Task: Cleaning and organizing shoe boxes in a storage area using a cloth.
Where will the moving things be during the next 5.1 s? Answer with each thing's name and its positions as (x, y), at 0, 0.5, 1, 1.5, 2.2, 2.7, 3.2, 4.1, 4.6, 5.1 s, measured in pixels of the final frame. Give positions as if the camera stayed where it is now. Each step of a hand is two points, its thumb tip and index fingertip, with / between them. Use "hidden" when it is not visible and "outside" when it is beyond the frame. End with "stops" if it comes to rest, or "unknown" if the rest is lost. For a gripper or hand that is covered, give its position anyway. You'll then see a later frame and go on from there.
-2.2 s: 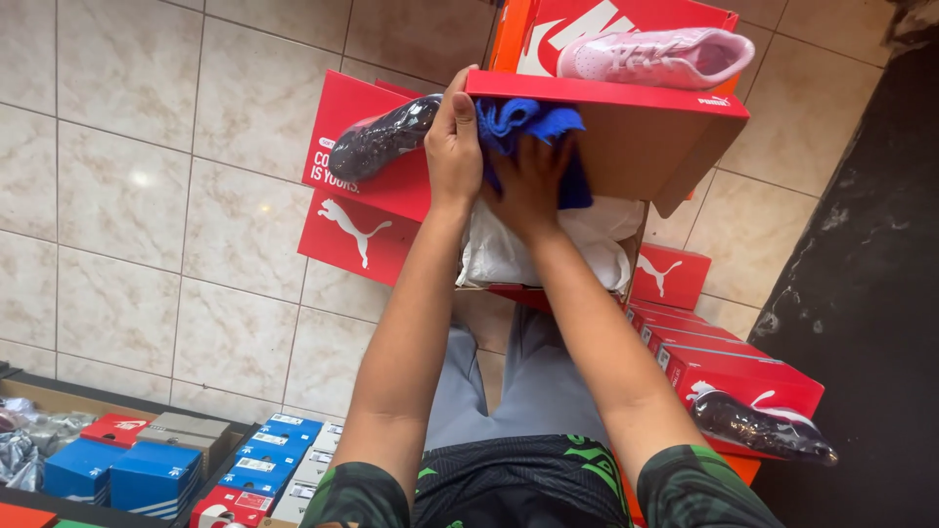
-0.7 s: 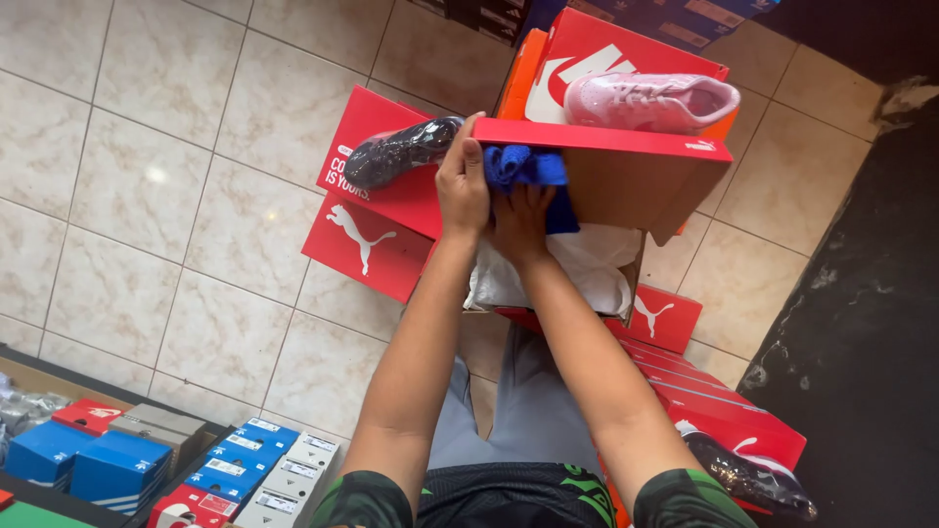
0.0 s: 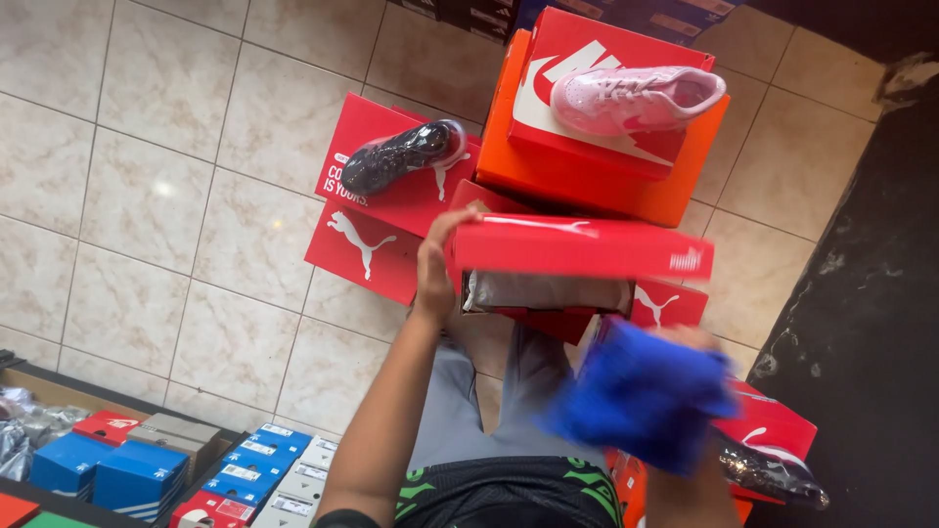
blue cleaning cloth: (643, 393) (634, 267) (647, 299) (860, 369) (777, 295) (759, 315) (749, 314) (591, 354) (435, 345) (419, 326)
red Puma shoe box with white logo: (565, 267) (548, 255) (551, 268) (781, 327) (716, 287) (713, 302) (704, 300) (670, 311) stops
red Puma shoe box with white logo: (364, 248) (364, 248) (364, 248) (364, 248) (364, 248) (364, 248) (364, 248) (364, 248) (364, 248) (366, 287)
left hand: (432, 243)/(474, 212) (480, 268)/(446, 231) (508, 272)/(487, 241) (749, 306)/(715, 294) (710, 276)/(685, 272) (733, 283)/(700, 257) (731, 280)/(692, 258) (569, 361)/(565, 340) (360, 347)/(355, 342) (358, 279)/(332, 274)
right hand: (718, 369)/(694, 367) (657, 272)/(665, 257) (662, 308)/(670, 291) (874, 376)/(880, 363) (779, 293)/(781, 289) (758, 309)/(760, 308) (751, 309)/(754, 308) (600, 362)/(589, 336) (434, 332)/(442, 326) (428, 321)/(432, 318)

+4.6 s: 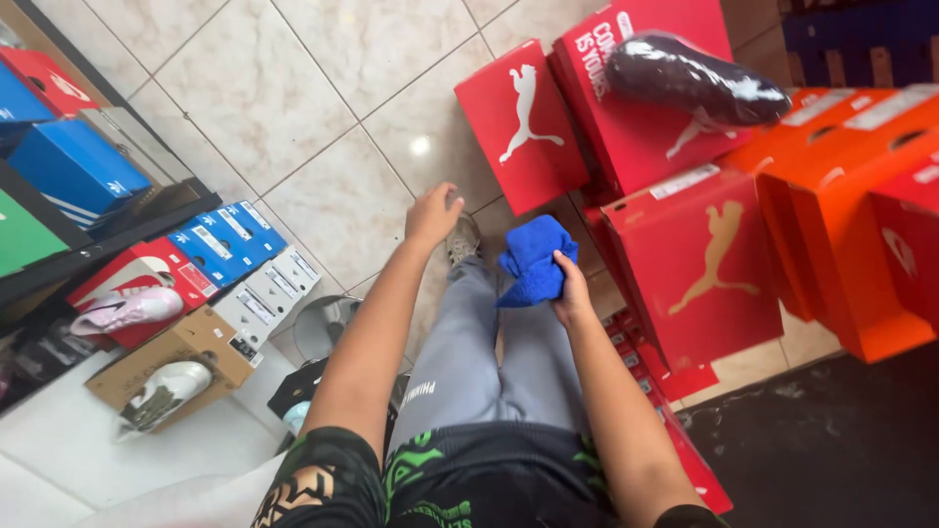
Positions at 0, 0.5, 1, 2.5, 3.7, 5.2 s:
blue cleaning cloth: (537, 261) (508, 222) (496, 226) (778, 394) (742, 375) (727, 379)
red Puma shoe box with white logo: (522, 126) (492, 140) (473, 151) (721, 401) (759, 436) (759, 436)
left hand: (464, 204)/(458, 194) (489, 126)/(463, 98) (456, 139)/(433, 114) (638, 303)/(646, 274) (620, 304)/(626, 274) (613, 287)/(633, 267)
right hand: (553, 250)/(553, 247) (524, 225)/(526, 224) (507, 226)/(512, 221) (698, 412)/(759, 393) (684, 374)/(712, 341) (678, 392)/(696, 361)

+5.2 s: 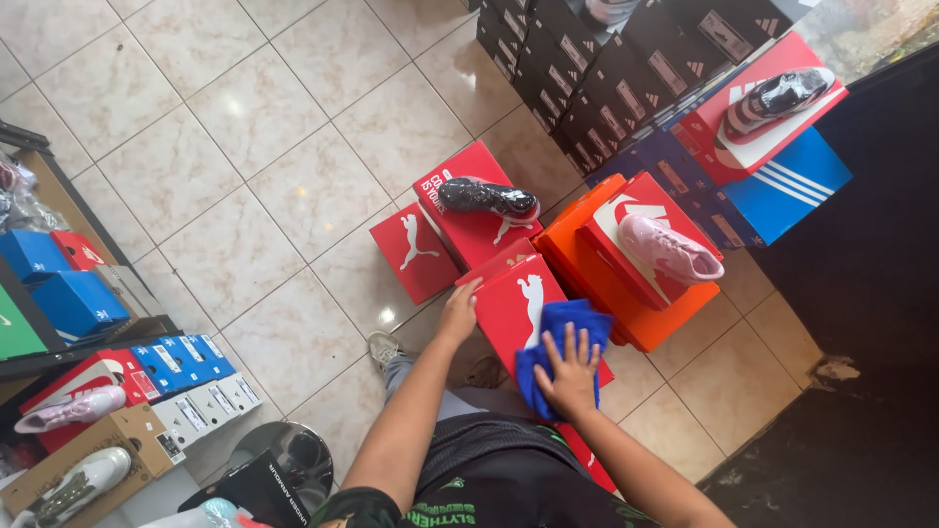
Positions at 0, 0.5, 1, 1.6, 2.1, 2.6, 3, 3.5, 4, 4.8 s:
blue cleaning cloth: (563, 352) (589, 370) (540, 315) (549, 294) (587, 360) (594, 354) (555, 299) (602, 368) (529, 281) (544, 318)
left hand: (472, 299)/(483, 281) (510, 317)/(498, 277) (507, 317)/(499, 276) (509, 314)/(499, 274) (509, 316)/(498, 276) (509, 313)/(497, 274) (510, 313)/(498, 274) (509, 311)/(494, 273) (508, 313)/(497, 274) (555, 343)/(566, 312)
right hand: (536, 374)/(537, 340) (559, 391)/(563, 357) (528, 297)/(550, 265) (524, 269)/(535, 251) (572, 329)/(579, 318) (572, 322)/(579, 311) (535, 269)/(542, 260) (590, 341)/(596, 331) (518, 258)/(527, 238) (574, 322)/(588, 295)

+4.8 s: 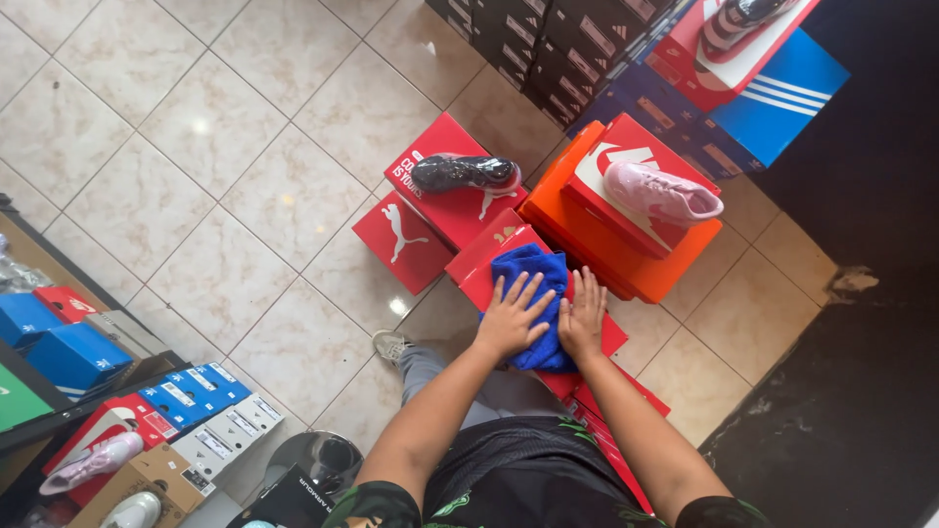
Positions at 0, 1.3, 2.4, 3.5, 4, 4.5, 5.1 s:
blue cleaning cloth: (531, 301) (525, 256) (543, 347) (539, 321) (571, 309) (609, 341) (610, 360)
left hand: (546, 324)/(553, 291) (520, 231)/(510, 227) (530, 339)/(510, 336) (549, 350)/(535, 315) (495, 289)/(514, 265) (491, 293)/(508, 269) (488, 295)/(506, 268)
right hand: (562, 299)/(572, 270) (525, 315)/(567, 271) (552, 294)/(566, 263) (619, 328)/(628, 302) (545, 313)/(570, 293) (582, 339)/(614, 325) (615, 359)/(621, 353)

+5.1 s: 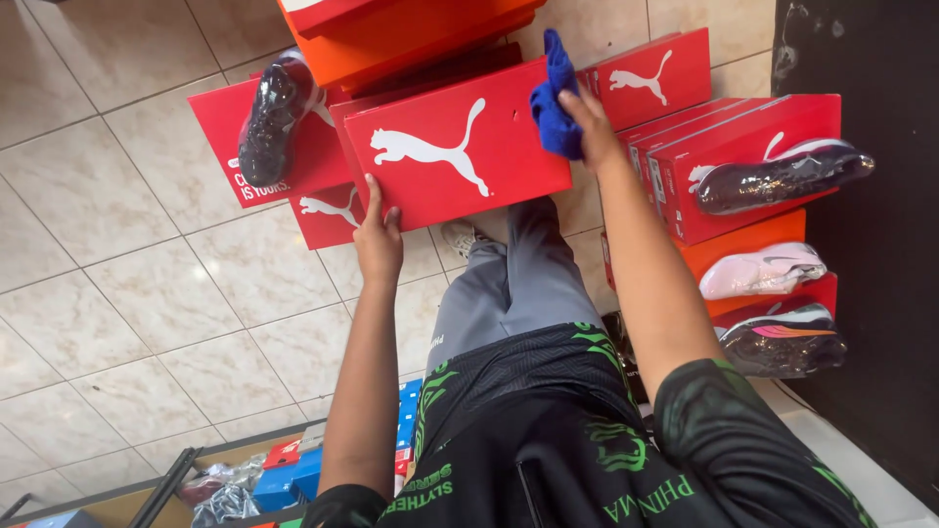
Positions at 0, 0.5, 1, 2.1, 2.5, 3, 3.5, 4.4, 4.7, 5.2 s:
blue cleaning cloth: (556, 100) (551, 111) (622, 169) (327, 38) outside outside outside (311, 50) outside outside
red Puma shoe box with white logo: (455, 145) (440, 135) (467, 137) (420, 89) (419, 86) (412, 93) (406, 91) (410, 87) (417, 89) (410, 85)
left hand: (396, 211)/(372, 176) (395, 214)/(369, 180) (361, 200)/(344, 169) (185, 28)/outside (190, 26)/outside (180, 30)/(223, 5) (180, 31)/(227, 9) (191, 34)/(225, 8) (192, 27)/(226, 3) (187, 20)/outside
right hand: (554, 95)/(561, 75) (548, 99)/(540, 88) (612, 135)/(597, 144) (331, 48)/(334, 13) (401, 29)/outside (410, 7)/outside outside (317, 107)/(300, 58) (431, 20)/outside (441, 5)/outside

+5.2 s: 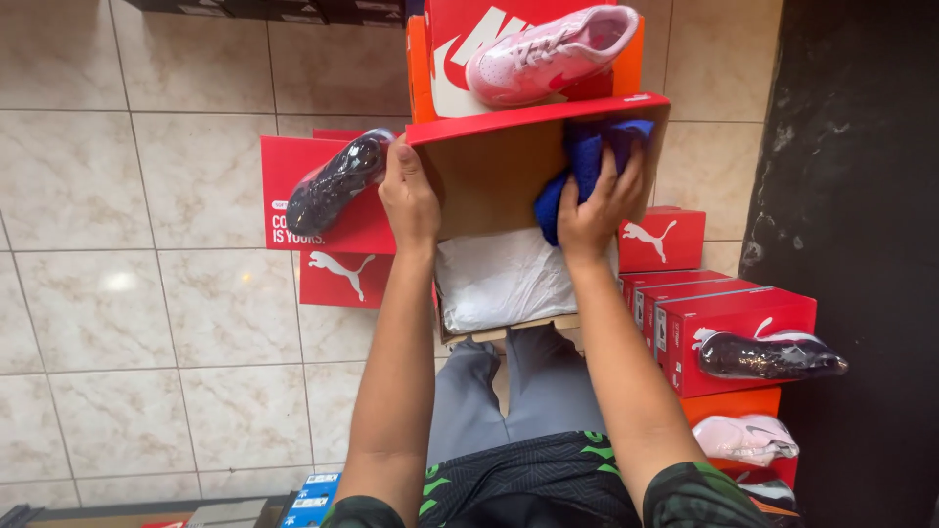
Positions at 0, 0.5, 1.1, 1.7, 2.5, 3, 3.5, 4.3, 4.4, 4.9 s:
blue cleaning cloth: (591, 170) (592, 164) (519, 334) (624, 312) (838, 258) (772, 235) (751, 252) (761, 237) (749, 246) (565, 280)
red Puma shoe box with white logo: (525, 238) (525, 234) (536, 267) (517, 284) (746, 232) (698, 226) (695, 234) (679, 240) stops
left hand: (395, 145)/(420, 129) (393, 148)/(418, 133) (379, 251)/(431, 222) (454, 296)/(416, 269) (709, 230)/(667, 219) (670, 222)/(637, 216) (678, 224)/(649, 200) (693, 279)/(698, 263) (644, 300)/(655, 288) (463, 301)/(439, 280)
right hand: (560, 181)/(597, 148) (554, 176)/(585, 141) (519, 332)/(511, 303) (621, 289)/(626, 279) (827, 241)/(822, 245) (755, 224)/(755, 226) (739, 239)/(741, 240) (775, 224)/(766, 216) (763, 243)/(759, 226) (569, 281)/(579, 255)

